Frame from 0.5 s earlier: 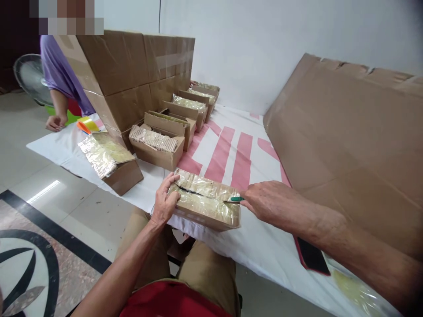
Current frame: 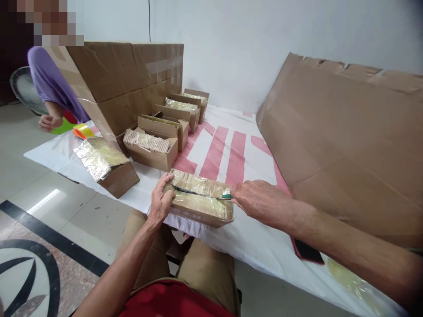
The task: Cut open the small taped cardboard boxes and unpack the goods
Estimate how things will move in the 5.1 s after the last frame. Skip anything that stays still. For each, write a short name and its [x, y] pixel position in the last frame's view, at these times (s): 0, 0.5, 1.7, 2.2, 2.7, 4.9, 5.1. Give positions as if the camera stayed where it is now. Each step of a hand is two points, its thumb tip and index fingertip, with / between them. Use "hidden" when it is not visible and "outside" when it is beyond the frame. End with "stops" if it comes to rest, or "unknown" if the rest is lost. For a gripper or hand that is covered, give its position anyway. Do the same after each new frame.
small taped cardboard box: [200, 198] [202, 198] [211, 197] [192, 195] [186, 198] [215, 191] [215, 191]
green utility knife: [229, 196] hidden hidden [252, 225] stops
left hand: [171, 193]/[174, 176] [171, 194]/[174, 177] [131, 169]/[122, 162] [155, 192]/[155, 183] [148, 206]/[157, 199] [181, 190]/[178, 158] [165, 225]/[161, 160]

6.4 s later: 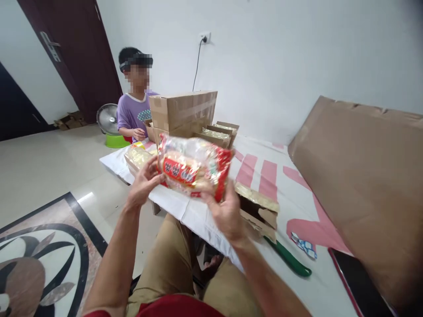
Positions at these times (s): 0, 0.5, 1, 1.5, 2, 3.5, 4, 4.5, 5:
small taped cardboard box: [254, 214] [254, 214] [254, 214] [254, 214] [254, 214] [235, 200] [196, 169] [192, 167] [192, 167]
clear and red rice cracker bag: [194, 167] [185, 180] [186, 175] [189, 175] [200, 165] [203, 154] stops
small cardboard box with torn corrugated flap: [191, 163] [191, 163] [191, 163] [191, 163] [208, 151] stops
small open cardboard box: [200, 148] [200, 148] [200, 148] [200, 148] [213, 141] stops
left hand: [167, 176]/[161, 156] [172, 186]/[169, 173] [185, 192]/[175, 178] [193, 188]/[186, 175] [204, 174]/[197, 163] [211, 187]/[207, 186] [183, 166]/[174, 164] unknown
right hand: [204, 191]/[212, 174] [192, 193]/[197, 185] [193, 191]/[195, 186] [198, 212]/[200, 200] [198, 212]/[199, 203] [249, 220]/[253, 210] [206, 186]/[213, 176] [206, 188]/[206, 184] [165, 189]/[164, 178]

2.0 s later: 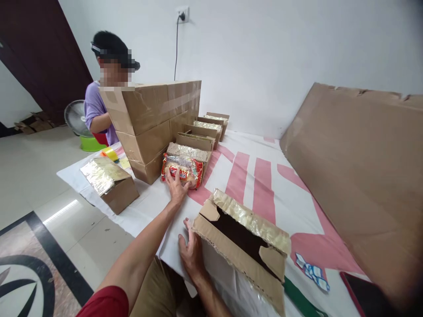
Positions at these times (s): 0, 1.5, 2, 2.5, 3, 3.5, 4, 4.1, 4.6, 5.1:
small taped cardboard box: [243, 244] [223, 229] [175, 181] [169, 180] stops
small taped cardboard box: [109, 183] [109, 183] [109, 183] [109, 183] [109, 183] [123, 203] [228, 260] [231, 264] [235, 262] [236, 263]
green utility knife: [301, 299] [301, 299] [301, 299] [301, 299] [301, 299] [301, 299] [301, 299] [301, 299] [283, 290] [317, 283]
clear and red rice cracker bag: [182, 172] [184, 160] stops
left hand: [188, 182]/[179, 169] [191, 209]/[188, 204] [158, 176]/[148, 173] unknown
right hand: [181, 235]/[182, 222] [242, 253]/[247, 233] [190, 200]/[197, 186] [189, 203]/[190, 196] [134, 212]/[134, 196] unknown

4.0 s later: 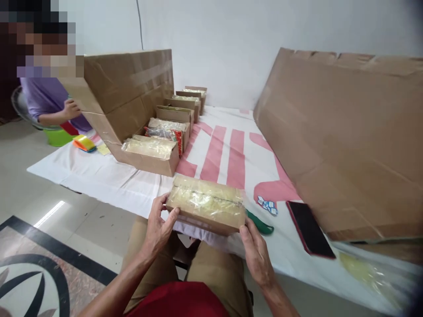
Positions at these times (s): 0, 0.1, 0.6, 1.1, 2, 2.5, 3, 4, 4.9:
green utility knife: [258, 223] [258, 223] [250, 222] [273, 210] [207, 188] [228, 193] [254, 190] [274, 200] [258, 230]
left hand: [176, 207]/[171, 195] [179, 206]/[173, 194] [177, 197]/[175, 191] [177, 193]/[176, 193] [178, 190]/[181, 193] [177, 190]/[180, 193] [178, 191]/[181, 194] [176, 190]/[179, 193] [179, 209]/[172, 212]
right hand: [241, 225]/[235, 209] [244, 227]/[238, 209] [247, 219]/[244, 211] [272, 211]/[267, 206] [210, 191]/[211, 194] [236, 195]/[236, 202] [251, 192]/[256, 199] [283, 199]/[274, 201] [245, 203]/[241, 190]

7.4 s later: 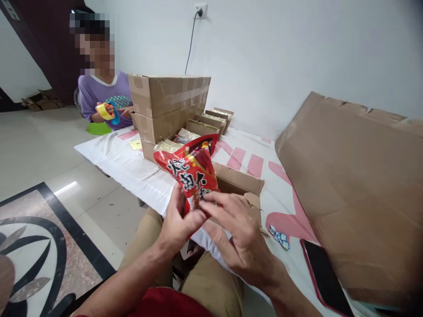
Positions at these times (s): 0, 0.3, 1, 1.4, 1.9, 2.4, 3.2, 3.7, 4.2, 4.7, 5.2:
red snack pouch: [190, 171] [182, 185] [226, 166] [218, 170] [217, 187] [183, 204] [170, 208] [163, 204] [169, 171] stops
left hand: [206, 211]/[198, 180] [184, 197]/[186, 179] [210, 221]/[208, 194] [199, 204]/[201, 186] [176, 196]/[181, 183] [164, 206]/[163, 192] [155, 203]/[162, 199] [145, 195]/[145, 191] [156, 190]/[155, 181] [168, 183]/[167, 174] [168, 191]/[166, 181]
right hand: [214, 216]/[206, 203] [218, 206]/[219, 187] [229, 195]/[228, 188] [210, 208]/[214, 199] [205, 219]/[206, 214] [226, 221]/[217, 195] [189, 226]/[191, 208] [172, 214]/[174, 209] [176, 182]/[179, 179] [181, 183]/[182, 182] [171, 219]/[167, 209]

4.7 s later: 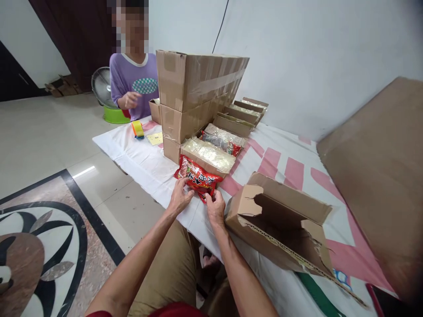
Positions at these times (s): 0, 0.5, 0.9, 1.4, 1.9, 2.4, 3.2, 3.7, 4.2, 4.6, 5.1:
small taped cardboard box: [279, 226] [279, 226] [279, 226] [282, 233] [271, 248] [270, 252] [264, 251] [263, 250] [263, 246] [193, 201] [191, 192]
left hand: [192, 192]/[190, 179] [193, 203]/[190, 190] [228, 237]/[225, 207] [249, 228]/[245, 219] [229, 231]/[226, 211] [228, 232]/[224, 211] [223, 247]/[218, 218] [223, 247]/[217, 217] [221, 239]/[214, 209] [164, 202]/[159, 184] [165, 191]/[157, 178]
right hand: [206, 193]/[208, 191] [200, 244]/[194, 229] outside/[302, 316] [312, 268]/[308, 247] [333, 247]/[331, 226] [307, 276]/[302, 247] [294, 284]/[323, 250] [298, 290]/[313, 255] [284, 279]/[301, 249] [211, 231]/[227, 206] [204, 212]/[218, 192]

